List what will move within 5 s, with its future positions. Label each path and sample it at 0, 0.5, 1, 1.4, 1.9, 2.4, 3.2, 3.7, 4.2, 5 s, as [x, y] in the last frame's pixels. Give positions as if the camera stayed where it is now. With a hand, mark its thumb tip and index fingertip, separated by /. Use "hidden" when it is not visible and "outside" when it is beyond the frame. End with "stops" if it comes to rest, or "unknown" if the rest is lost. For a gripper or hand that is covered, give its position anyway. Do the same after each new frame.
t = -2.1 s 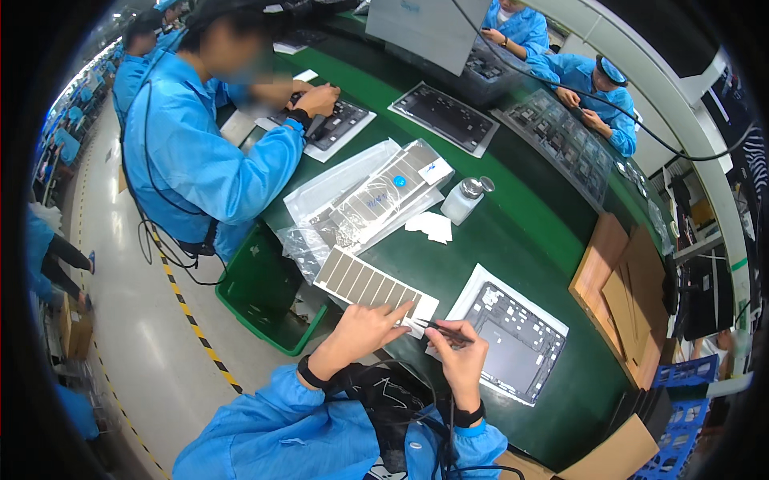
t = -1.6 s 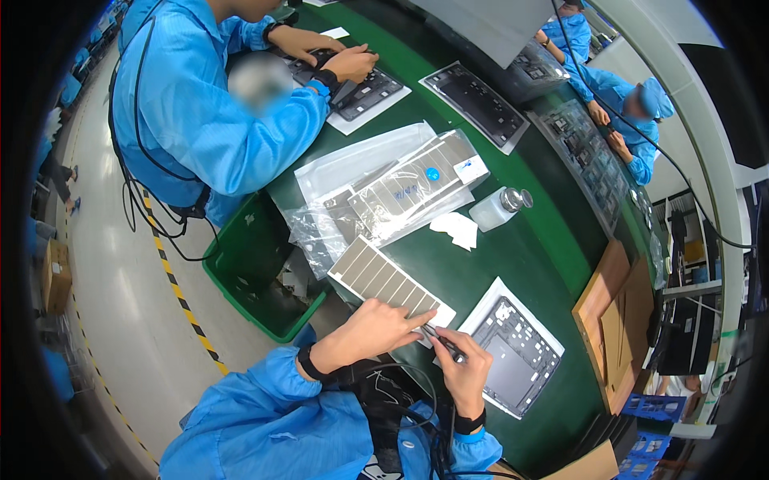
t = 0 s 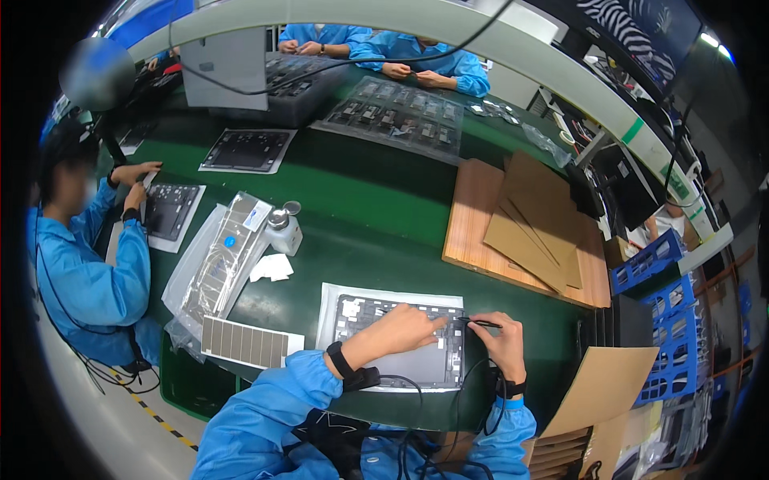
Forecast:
black tweezers: [483, 323] [483, 325] [482, 325] [482, 322] [473, 317] [507, 317] [499, 316] [508, 317] [515, 314] [505, 316]
dark tablet frame: [399, 342] [399, 342] [399, 342] [399, 342] [399, 342] [399, 342] [399, 342] [387, 337] [390, 280] [350, 194]
white foam sleeve: [392, 338] [392, 338] [392, 338] [392, 338] [392, 338] [392, 338] [392, 338] [382, 334] [388, 276] [348, 197]
right hand: [475, 325]/[477, 317] [472, 328]/[473, 319] [472, 328]/[473, 319] [471, 327]/[473, 317] [466, 320]/[468, 312] [498, 316]/[501, 310] [490, 316]/[493, 310] [498, 313]/[501, 312] [507, 310]/[508, 309] [498, 308]/[497, 308]

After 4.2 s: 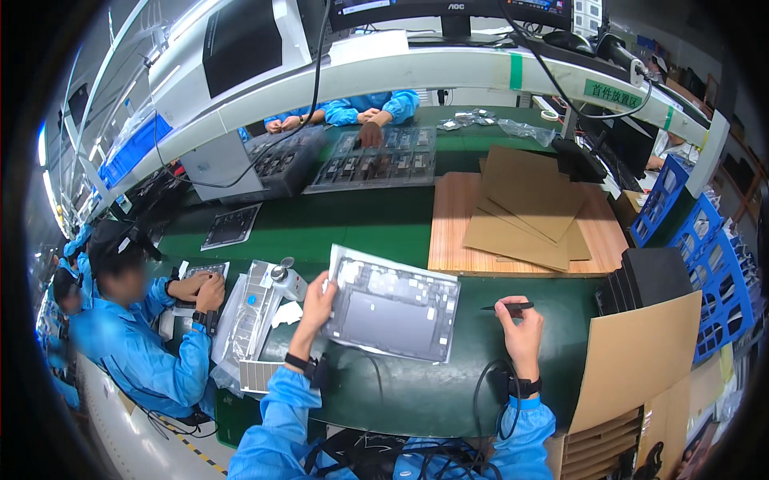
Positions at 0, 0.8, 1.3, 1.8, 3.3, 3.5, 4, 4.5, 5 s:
black tweezers: [511, 307] [500, 312] [518, 375] [503, 447] [629, 471] [617, 473] [616, 477] [607, 475] hidden
white sheet of grey adhesive strips: [262, 377] [262, 377] [262, 377] [296, 365] hidden hidden hidden hidden hidden
dark tablet frame: [393, 307] [358, 243] [370, 237] [370, 237] [370, 237] [370, 237] [370, 237] hidden hidden
white foam sleeve: [390, 304] [356, 246] [362, 242] [362, 242] hidden hidden hidden hidden hidden
cardboard box with dividers: [613, 438] [613, 438] [613, 438] [613, 438] [613, 438] [613, 438] [613, 438] outside outside
left hand: [335, 282]/[339, 279] [315, 228]/[313, 233] [359, 397]/[364, 380] [327, 384]/[331, 369] [635, 426]/[641, 421] [639, 426]/[648, 422] [638, 435]/[651, 442] [631, 444]/[657, 464] [674, 444]/[687, 449]
right hand: [500, 305]/[502, 304] [488, 306]/[491, 306] [496, 370]/[498, 370] [488, 437]/[493, 436] [624, 476]/[633, 464] [611, 478]/[617, 465] outside/[629, 468] outside/[624, 470] [645, 436]/[646, 461]

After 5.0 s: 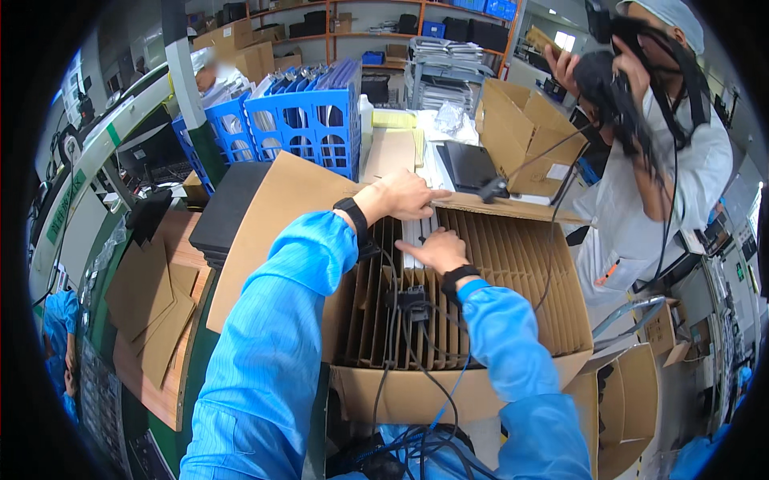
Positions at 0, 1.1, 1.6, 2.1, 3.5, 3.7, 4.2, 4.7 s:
black tweezers: hidden [386, 339] [412, 268] [425, 230] [434, 246] [409, 238] [340, 218] [257, 194]
cardboard box with dividers: [457, 298] [459, 284] [447, 284] [446, 280] [465, 278] stops
stack of white foam-sleeved parts: [417, 230] [417, 230] [417, 230] [417, 230] [340, 176] [332, 217] [321, 223] [289, 251]
left hand: [425, 211]/[444, 191] [406, 189]/[393, 177] [399, 196]/[387, 182] [388, 180]/[388, 172] [341, 195]/[342, 203] [323, 226]/[328, 227] [315, 241]/[323, 243] [279, 280]/[284, 282]
right hand: [400, 245]/[438, 238] [379, 344]/[406, 341] [400, 247]/[439, 240] [415, 237]/[428, 244] [429, 252]/[443, 253] [437, 228]/[444, 235] [358, 89]/[358, 111] [245, 202]/[246, 223]

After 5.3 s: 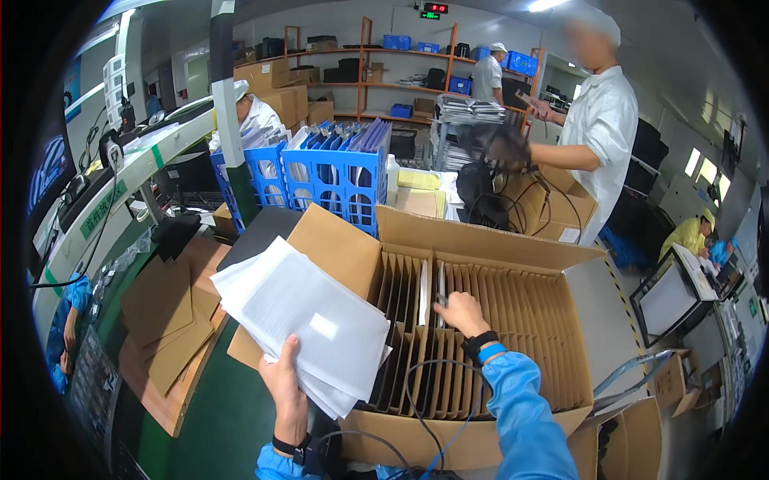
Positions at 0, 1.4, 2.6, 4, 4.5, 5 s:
black tweezers: [441, 301] [237, 278] [410, 289] hidden [340, 295] hidden
stack of white foam-sleeved parts: [306, 322] [286, 323] [285, 351] [189, 475] [226, 435] [228, 434]
white foam sleeve: [424, 292] [424, 292] [423, 284] [389, 298] [342, 370] [297, 384]
left hand: [294, 337]/[289, 334] [279, 368]/[278, 356] [286, 373]/[278, 365] outside [236, 439]/[236, 436] [279, 438]/[292, 436]
right hand: [436, 304]/[450, 306] [224, 291]/[236, 310] [404, 296]/[419, 294] [478, 197]/[433, 192] [337, 322]/[316, 338] [274, 336]/[245, 335]

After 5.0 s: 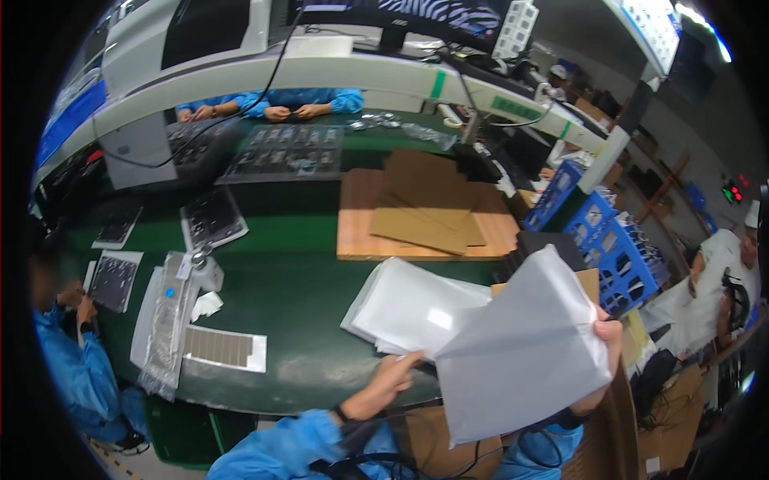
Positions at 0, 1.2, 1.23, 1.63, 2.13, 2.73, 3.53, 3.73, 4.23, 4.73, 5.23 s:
black tweezers: hidden hidden hidden hidden hidden [383, 364] [381, 329] [378, 331] [268, 389] [292, 392] [306, 337]
white foam sleeve: [524, 350] [298, 360] [302, 361] [241, 370] [278, 368] [304, 358] [318, 358] stops
dark tablet frame: hidden hidden hidden [359, 353] [346, 338] [322, 360] [333, 358] [330, 360] stops
left hand: [414, 352]/[417, 361] [237, 377]/[240, 368] [242, 378]/[245, 370] [185, 381]/[196, 387] [244, 367]/[257, 372] [251, 367]/[249, 359] [224, 363]/[210, 343] [229, 363]/[219, 343] [196, 362]/[250, 332] [250, 359]/[256, 331] [299, 376]/[296, 350]
right hand: [603, 322]/[570, 299] [360, 367]/[357, 365] [362, 371]/[361, 367] [407, 351]/[413, 349] [409, 348]/[410, 343] [374, 365]/[384, 363] [376, 331]/[379, 309] [372, 337]/[374, 312] [247, 387]/[243, 366] [279, 376]/[275, 365] [316, 332]/[315, 326]

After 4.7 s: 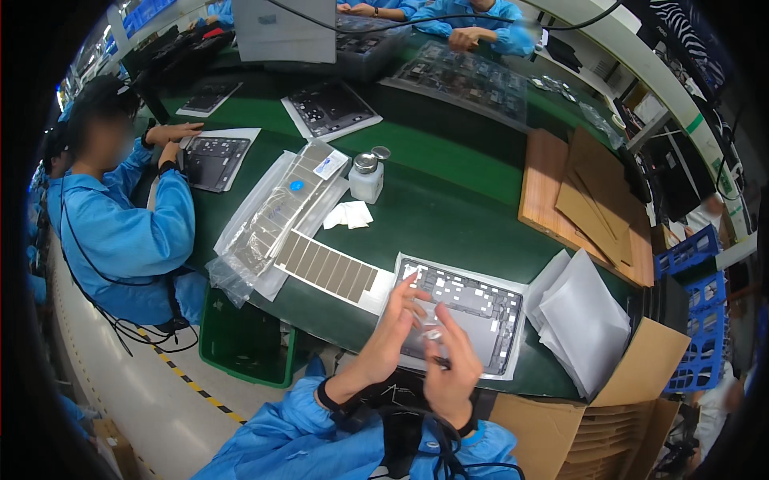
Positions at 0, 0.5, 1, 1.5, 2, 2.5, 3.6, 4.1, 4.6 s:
black tweezers: [440, 361] [452, 292] [445, 291] [444, 293] [383, 385] [416, 299] [401, 292] [474, 302] [545, 313]
left hand: [408, 313]/[414, 274] [427, 331]/[438, 302] [428, 332]/[439, 304] [428, 332]/[439, 304] [362, 331]/[411, 319] [368, 305]/[376, 273] [375, 304]/[380, 277] [374, 305]/[379, 276] [489, 330]/[503, 303]
right hand: [429, 337]/[433, 325] [466, 290]/[470, 285] [456, 288]/[460, 285] [454, 287]/[457, 285] [372, 354]/[376, 344] [395, 294]/[402, 293] [389, 294]/[391, 287] [454, 301]/[458, 292] [534, 313]/[539, 306]

